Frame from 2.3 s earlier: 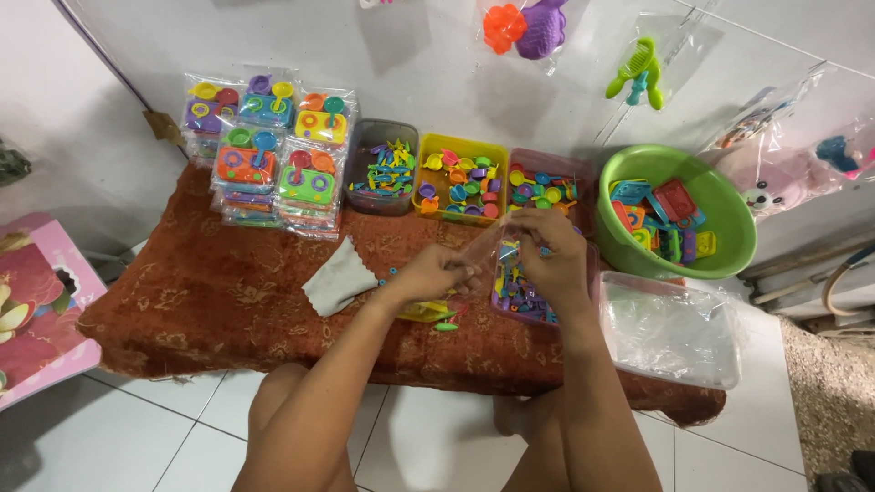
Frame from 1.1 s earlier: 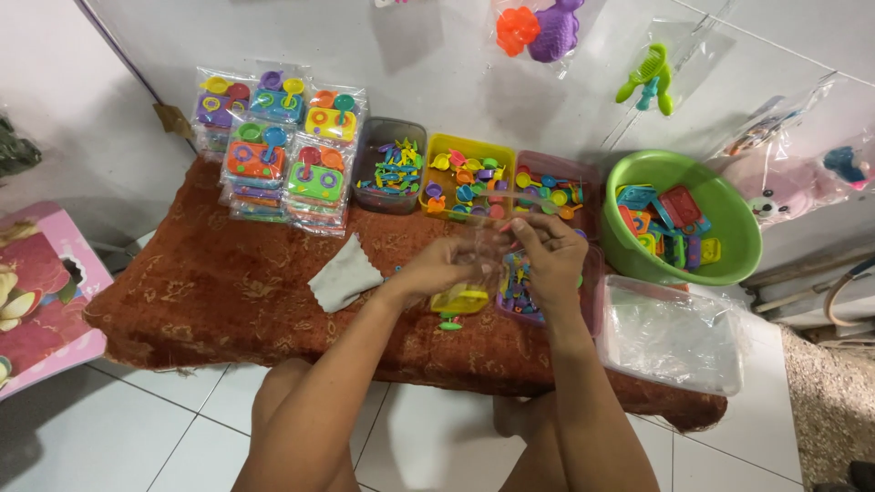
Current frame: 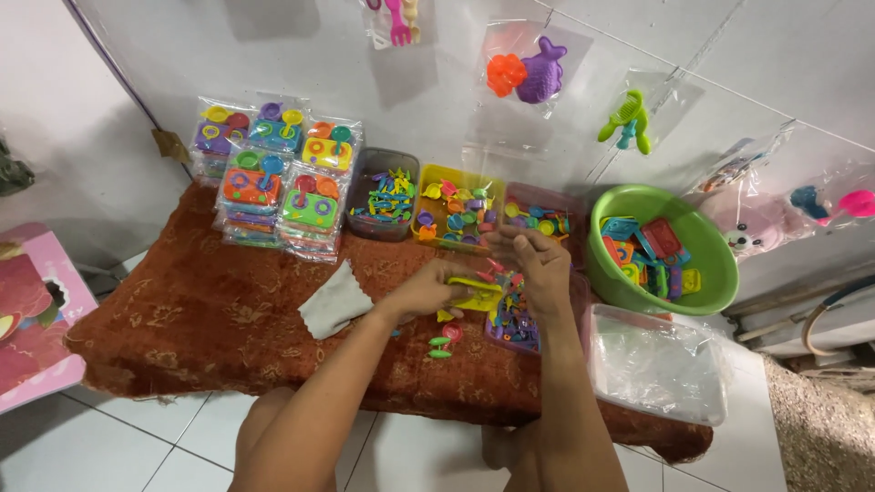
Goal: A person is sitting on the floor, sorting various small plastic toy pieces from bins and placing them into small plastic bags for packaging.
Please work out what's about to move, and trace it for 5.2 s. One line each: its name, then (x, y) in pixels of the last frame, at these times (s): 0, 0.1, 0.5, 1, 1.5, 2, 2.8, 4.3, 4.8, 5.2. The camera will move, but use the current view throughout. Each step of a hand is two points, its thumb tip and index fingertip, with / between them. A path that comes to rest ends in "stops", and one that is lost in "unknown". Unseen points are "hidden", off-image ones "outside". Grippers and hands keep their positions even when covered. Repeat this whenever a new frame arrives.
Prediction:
clear plastic bag: (489, 225) (488, 225) (475, 219) (471, 213) (473, 220) (478, 213) (466, 247) (410, 232) (402, 231) (439, 249)
yellow toy stove: (476, 292) (474, 290) (471, 284) (466, 280) (464, 275) (464, 273) (458, 273) (410, 274) (404, 276) (425, 302)
pair of small green toy pieces: (439, 347) (439, 347) (439, 347) (439, 347) (439, 347) (439, 347) (439, 347) (439, 347) (428, 329) (462, 272)
left hand: (474, 294)/(482, 282) (470, 289)/(479, 277) (469, 287)/(480, 269) (457, 271)/(469, 258) (460, 272)/(468, 260) (453, 267)/(463, 259) (478, 282)/(479, 263) (404, 223)/(409, 211) (389, 217)/(405, 226) (421, 238)/(435, 219)
right hand: (520, 234)/(502, 228) (510, 244)/(499, 237) (504, 250)/(498, 248) (477, 263)/(483, 243) (491, 245)/(485, 260) (499, 248)/(495, 242) (494, 252)/(493, 244) (434, 346)/(435, 342) (436, 333)/(433, 330) (487, 250)/(475, 265)

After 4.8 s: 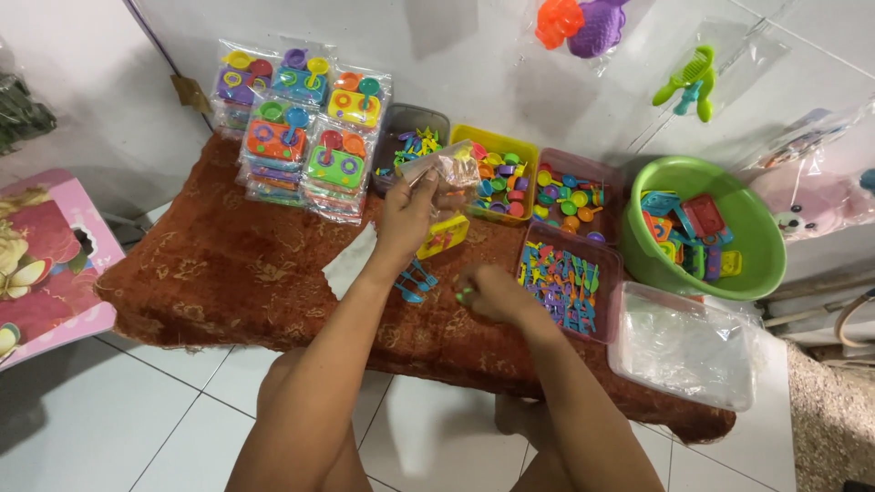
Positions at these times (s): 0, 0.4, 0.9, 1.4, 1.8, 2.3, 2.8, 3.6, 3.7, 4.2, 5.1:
clear plastic bag: (443, 189) (480, 211) (499, 233) (481, 247) (490, 231) (482, 257) (482, 257) (493, 248) (494, 245) (499, 237) (527, 229)
yellow toy stove: (442, 236) (461, 266) (476, 276) (460, 308) (469, 261) (466, 304) (464, 302) (477, 291) (480, 283) (476, 290) (487, 275)
pair of small green toy pieces: (463, 294) (509, 238) (517, 232) (511, 234) (574, 200) (518, 223) (516, 224) (500, 227) (498, 223) (517, 214) (553, 205)
left hand: (431, 173)/(446, 183) (464, 198)/(479, 178) (489, 228)/(491, 219) (479, 221)/(491, 210) (488, 233)/(490, 216) (490, 243)/(496, 223) (500, 256)/(504, 232) (496, 238)/(497, 211) (495, 234)/(494, 204) (505, 279)/(509, 224) (475, 286)/(490, 267)
right hand: (467, 298)/(463, 294) (531, 215)/(515, 230) (526, 222)/(525, 218) (526, 222)/(520, 222) (584, 210)/(593, 201) (527, 226)/(529, 216) (524, 227)/(526, 218) (503, 246)/(525, 206) (481, 262)/(488, 234) (507, 244)/(510, 224) (534, 232)/(538, 218)

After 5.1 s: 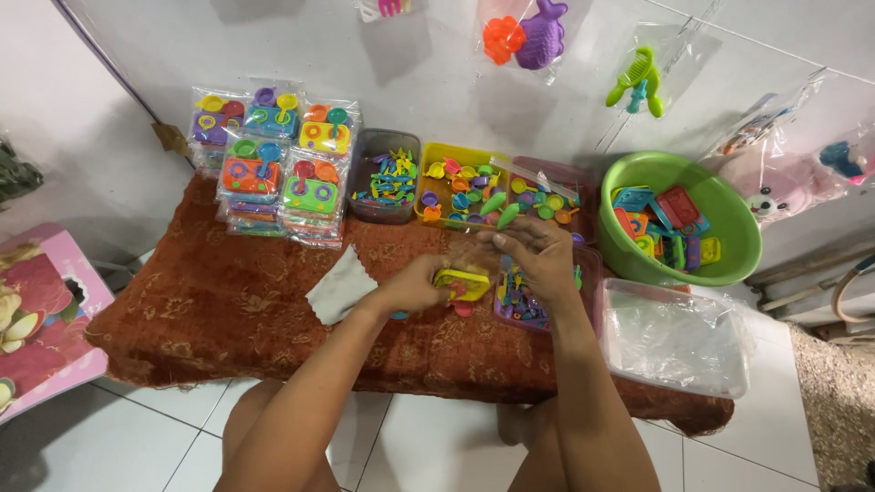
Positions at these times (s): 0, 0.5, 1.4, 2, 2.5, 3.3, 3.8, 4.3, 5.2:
clear plastic bag: (492, 235) (496, 233) (502, 241) (472, 214) (467, 191) (472, 189) (466, 181) (469, 183) (479, 178)
yellow toy stove: (462, 284) (465, 286) (473, 298) (469, 264) (471, 260) (476, 259) (476, 248) stops
pair of small green toy pieces: (500, 209) (502, 211) (491, 281) (477, 233) (476, 235) (478, 238) (477, 228) stops
left hand: (451, 296)/(465, 277) (461, 296)/(478, 267) (467, 297)/(478, 281) (446, 242)/(473, 233) (454, 244)/(468, 234) (456, 244)/(472, 234) (459, 234)/(466, 229) (448, 237)/(461, 226) (461, 260)/(476, 233)
right hand: (495, 237)/(497, 223) (496, 238)/(496, 225) (526, 213)/(505, 202) (494, 236)/(491, 239) (497, 230)/(493, 248) (502, 223)/(483, 232) (476, 249)/(484, 215) (496, 222)/(484, 242) (497, 221)/(489, 214)

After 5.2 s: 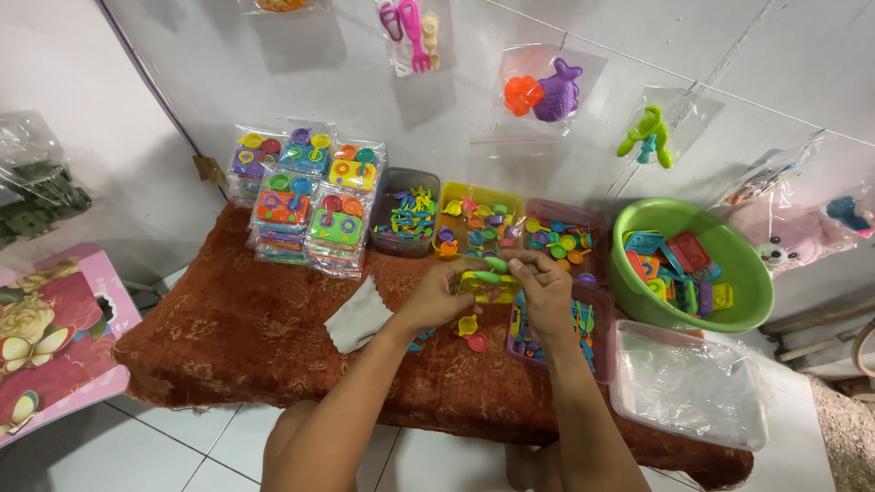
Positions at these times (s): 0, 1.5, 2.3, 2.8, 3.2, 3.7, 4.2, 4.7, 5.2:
clear plastic bag: (498, 219) (463, 189) (464, 198) (474, 207) (466, 207) (468, 207) (476, 236) stops
yellow toy stove: (487, 286) (484, 267) (482, 265) (486, 263) (481, 262) (485, 265) (481, 273) (481, 282) (483, 286)
pair of small green toy pieces: (491, 269) (474, 262) (464, 259) (471, 258) (465, 257) (474, 259) (472, 268) (472, 277) (474, 281)
left hand: (478, 296)/(493, 270) (484, 283)/(487, 253) (476, 277)/(477, 251) (485, 276)/(478, 254) (488, 279)/(479, 247) (470, 245)/(481, 238) (469, 251)/(479, 252) (476, 268)/(484, 266) (481, 268)/(481, 275)
right hand: (514, 259)/(506, 252) (495, 278)/(501, 237) (494, 277)/(498, 253) (498, 276)/(510, 235) (502, 273)/(512, 234) (505, 269)/(508, 236) (504, 264)/(502, 253) (500, 272)/(502, 256) (508, 260)/(499, 259)

